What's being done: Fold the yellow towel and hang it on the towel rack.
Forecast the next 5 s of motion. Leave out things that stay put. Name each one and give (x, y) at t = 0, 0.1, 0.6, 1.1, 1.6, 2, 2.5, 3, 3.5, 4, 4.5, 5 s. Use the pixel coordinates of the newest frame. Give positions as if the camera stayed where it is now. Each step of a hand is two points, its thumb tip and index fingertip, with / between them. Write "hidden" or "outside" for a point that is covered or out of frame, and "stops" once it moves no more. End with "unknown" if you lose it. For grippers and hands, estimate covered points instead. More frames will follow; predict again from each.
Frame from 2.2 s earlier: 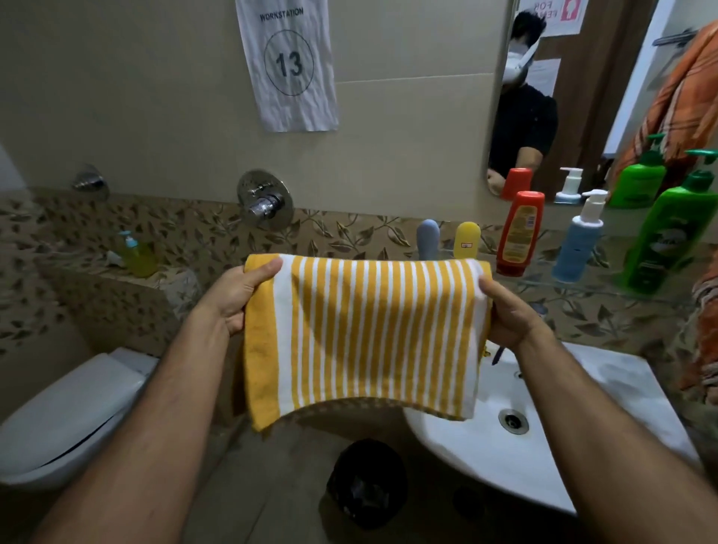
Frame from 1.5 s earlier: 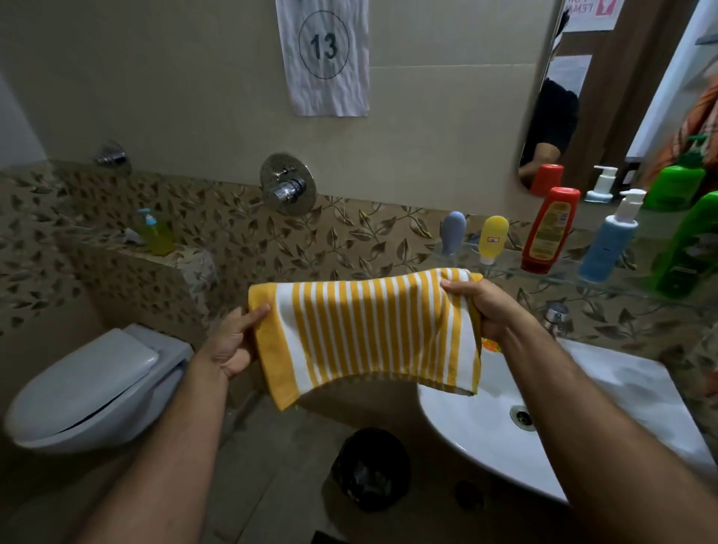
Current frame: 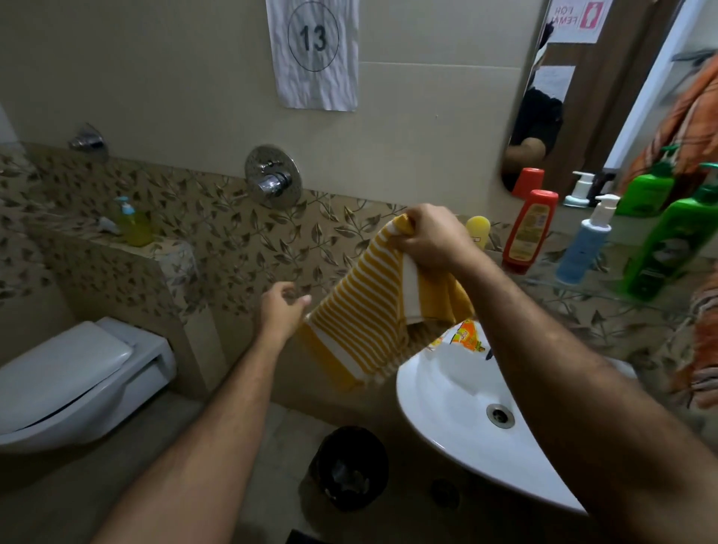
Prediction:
yellow and white striped towel: (379, 308) (398, 320) (405, 304) (396, 334) (381, 362) (329, 360) (297, 387) (292, 394) (307, 349) (321, 361) (343, 309) (370, 290)
left hand: (308, 298)/(293, 288) (350, 284)/(348, 282) (448, 321)/(411, 276) (375, 277)/(389, 279) (351, 288)/(377, 292) (298, 286)/(338, 283) (294, 313)/(299, 311) (285, 319)/(282, 319) (267, 285)/(265, 303) (322, 281)/(315, 278) (300, 222)/(315, 220) (314, 211)/(343, 219)
right hand: (393, 237)/(404, 236) (394, 249)/(403, 250) (416, 243)/(421, 248) (394, 230)/(393, 241) (363, 293)/(373, 292) (307, 307)/(314, 286) (301, 315)/(299, 323) (312, 314)/(307, 324) (326, 282)/(324, 292) (336, 259)/(314, 264) (377, 247)/(369, 244) (397, 194)/(397, 194)

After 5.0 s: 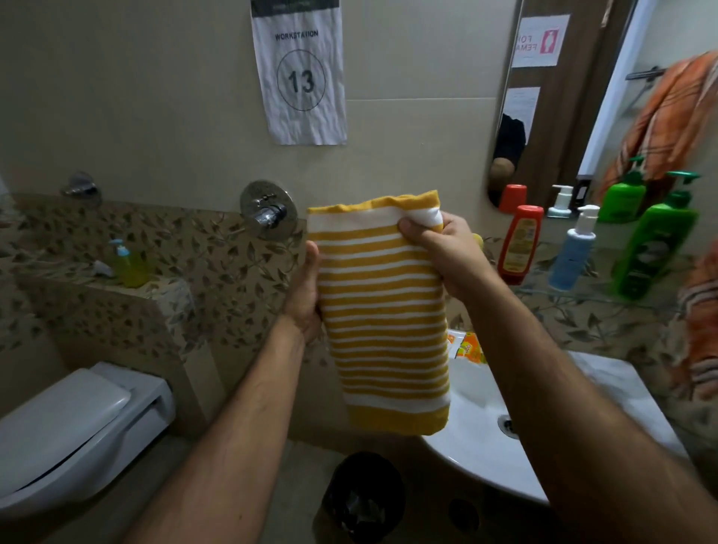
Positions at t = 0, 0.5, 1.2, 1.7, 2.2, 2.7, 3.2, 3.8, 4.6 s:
yellow and white striped towel: (381, 314) (509, 281) outside outside outside outside outside outside outside
left hand: (323, 244)/(348, 248) (500, 195)/(497, 192) outside outside unknown
right hand: (399, 222)/(399, 222) (555, 225)/(549, 212) outside unknown

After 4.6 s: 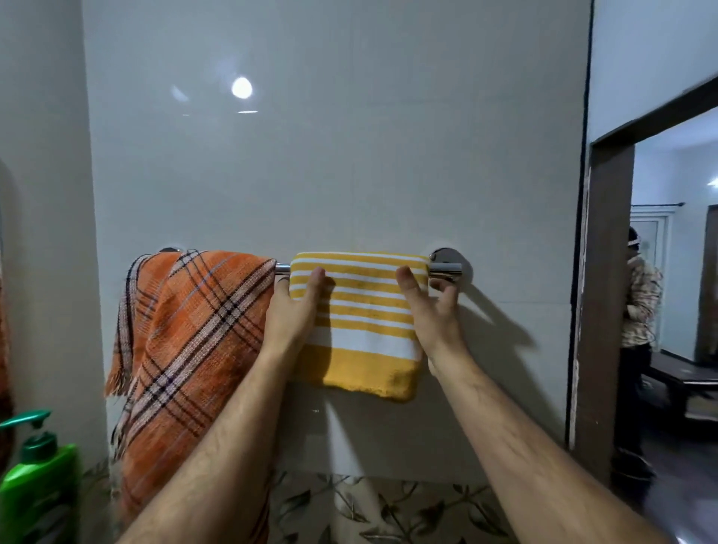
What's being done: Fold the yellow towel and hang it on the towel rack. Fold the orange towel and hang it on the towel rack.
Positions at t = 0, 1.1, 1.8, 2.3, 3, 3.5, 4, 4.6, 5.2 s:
yellow and white striped towel: (359, 320) (390, 318) (390, 318) (390, 318) (390, 318) (390, 318) hidden hidden hidden
orange plaid towel: (191, 365) (191, 365) (212, 412) (264, 441) (276, 527) outside hidden hidden hidden
left hand: (323, 266)/(323, 285) (350, 319)/(308, 285) (214, 313)/(200, 310) (155, 309)/(198, 351) (198, 388)/(222, 386) outside unknown
right hand: (396, 267)/(420, 280) (434, 301)/(469, 280) (236, 300)/(273, 282) (235, 314)/(243, 312) (289, 406)/(234, 412) outside unknown

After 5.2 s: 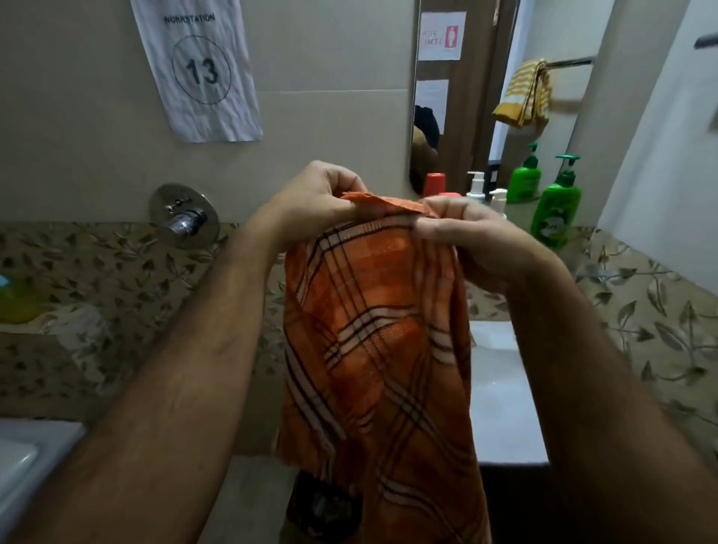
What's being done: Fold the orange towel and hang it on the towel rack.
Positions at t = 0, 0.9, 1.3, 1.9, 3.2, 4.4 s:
orange plaid towel: (384, 370) (462, 373) (436, 398) (377, 450) (430, 436) (425, 449)
left hand: (388, 211)/(371, 218) (382, 300)/(389, 301) (306, 363)/(321, 355) (312, 374)/(307, 394) (349, 351)/(349, 353) (399, 384)/(397, 363)
right hand: (407, 223)/(407, 231) (468, 270)/(464, 281) (461, 316)/(453, 329) (406, 335)/(413, 357) (425, 376)/(428, 365) (400, 373)/(399, 381)

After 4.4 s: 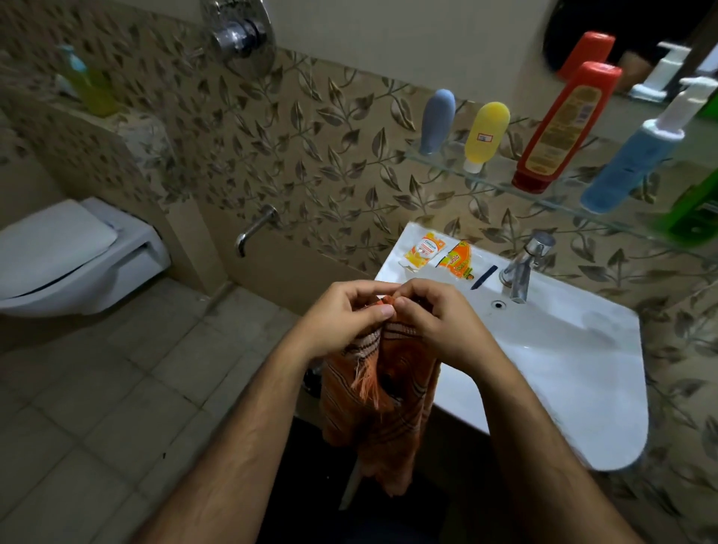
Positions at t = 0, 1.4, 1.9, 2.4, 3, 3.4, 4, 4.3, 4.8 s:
orange plaid towel: (384, 393) (356, 363) (346, 373) (333, 381) (335, 352) (338, 357) (368, 407) (377, 415) (383, 401)
left hand: (388, 311)/(399, 287) (326, 237)/(328, 239) (323, 280)/(314, 249) (347, 305)/(357, 297) (326, 248)/(329, 247) (322, 255)/(323, 253) (367, 316)/(376, 284) (369, 315)/(376, 313) (358, 303)/(361, 290)
right hand: (395, 299)/(389, 308) (372, 353)/(385, 357) (383, 269)/(383, 287) (348, 288)/(349, 298) (360, 293)/(361, 310) (382, 318)/(374, 334) (378, 315)/(370, 321) (385, 329)/(391, 344) (412, 322)/(414, 341)

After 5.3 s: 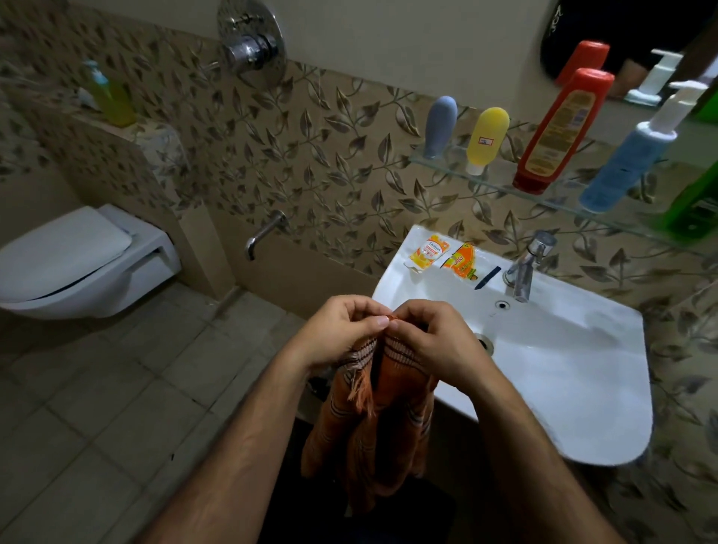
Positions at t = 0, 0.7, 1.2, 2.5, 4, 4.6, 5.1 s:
orange plaid towel: (372, 413) (391, 410) (384, 408) (388, 395) (376, 403) (392, 386) (388, 380)
left hand: (384, 322)/(392, 317) (385, 309)/(388, 281) (380, 299)/(380, 304) (398, 301)/(396, 302) (392, 321)/(402, 301) (375, 295)/(376, 297) (373, 316)/(369, 285)
right hand: (387, 319)/(387, 329) (407, 314)/(401, 321) (410, 328)/(415, 346) (450, 321)/(436, 324) (400, 308)/(385, 308) (448, 323)/(439, 329) (415, 290)/(407, 301)

